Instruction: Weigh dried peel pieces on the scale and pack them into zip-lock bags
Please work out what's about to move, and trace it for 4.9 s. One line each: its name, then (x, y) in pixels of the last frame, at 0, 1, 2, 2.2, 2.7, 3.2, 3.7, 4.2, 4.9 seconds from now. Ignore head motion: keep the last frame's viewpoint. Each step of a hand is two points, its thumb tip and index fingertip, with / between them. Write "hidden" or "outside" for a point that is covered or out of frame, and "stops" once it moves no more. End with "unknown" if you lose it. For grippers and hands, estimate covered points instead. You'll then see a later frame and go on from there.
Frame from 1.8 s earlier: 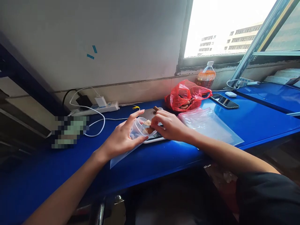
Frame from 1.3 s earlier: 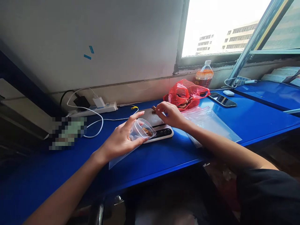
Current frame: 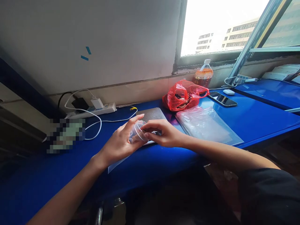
clear zip-lock bag: (134, 139) (137, 134) (139, 135) (140, 135) (141, 135) (142, 137) stops
left hand: (148, 139)/(143, 116) (147, 133)/(142, 114) (149, 139)/(142, 115) (148, 139)/(142, 115) (148, 139)/(147, 120) (148, 140)/(149, 123) stops
right hand: (144, 136)/(140, 134) (142, 132)/(138, 128) (146, 137)/(145, 133) (146, 137)/(145, 134) (144, 137)/(142, 136) (144, 139)/(145, 139) (142, 142)/(144, 139) (139, 146)/(143, 141) (140, 149)/(143, 142)

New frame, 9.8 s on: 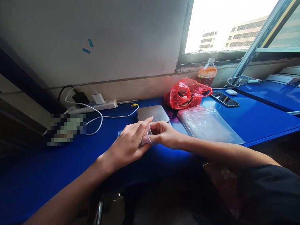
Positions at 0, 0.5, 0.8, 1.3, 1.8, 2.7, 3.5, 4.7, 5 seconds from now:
clear zip-lock bag: (145, 136) (146, 136) (146, 137) (145, 136) (145, 133) (136, 146) (138, 150) (142, 153) (145, 156)
bunch of tan dried peel pieces: hidden hidden hidden hidden hidden (137, 153) (144, 159) (148, 161) (151, 162)
left hand: (151, 140)/(154, 120) (151, 141)/(155, 120) (151, 142)/(155, 120) (151, 141)/(153, 119) (151, 138)/(152, 118) (143, 121)/(142, 117) (137, 119)/(136, 124) (140, 122)/(139, 125) (146, 126)/(144, 129)
right hand: (142, 146)/(145, 141) (142, 146)/(143, 141) (143, 147)/(144, 140) (143, 140)/(143, 139) (146, 125)/(148, 133) (153, 124)/(152, 118) (155, 124)/(148, 124) (151, 126)/(149, 125) (148, 129)/(147, 127)

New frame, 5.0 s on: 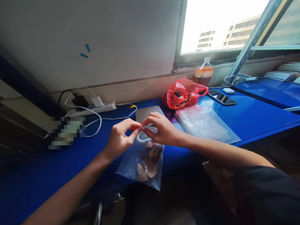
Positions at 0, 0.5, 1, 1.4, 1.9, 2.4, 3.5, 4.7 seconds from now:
clear zip-lock bag: (143, 157) (149, 159) (147, 155) (136, 147) (107, 122) (110, 140) stops
bunch of tan dried peel pieces: (149, 162) (157, 166) (154, 163) (143, 155) (118, 127) (117, 139) stops
pale dried peel piece: hidden hidden hidden hidden hidden hidden (164, 94) (148, 116)
left hand: (143, 128)/(141, 130) (145, 130)/(143, 131) (139, 125)/(138, 126) (126, 118)/(126, 118) (88, 106)/(84, 104) (91, 109)/(90, 107) (121, 126)/(122, 122) (123, 128)/(124, 123)
right hand: (145, 130)/(144, 128) (148, 130)/(143, 123) (148, 127)/(144, 120) (148, 122)/(145, 117) (157, 113)/(153, 108) (193, 93)/(188, 93) (162, 98)/(166, 96) (151, 116)/(152, 114)

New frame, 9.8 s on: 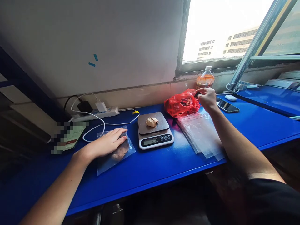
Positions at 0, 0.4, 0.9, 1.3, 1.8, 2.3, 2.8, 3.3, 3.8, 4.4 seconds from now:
dark dried peel piece: (197, 94) (198, 94) (197, 95) (196, 95) (197, 95) (199, 92) (202, 90) (190, 90) (159, 117) (158, 116)
right hand: (198, 96)/(195, 92) (200, 97)/(195, 94) (198, 97)/(193, 96) (198, 96)/(192, 96) (198, 95)/(193, 95) (201, 94)/(195, 93) (205, 93)/(198, 90) (193, 91)/(189, 86) (162, 115)/(156, 115) (168, 104)/(165, 103)

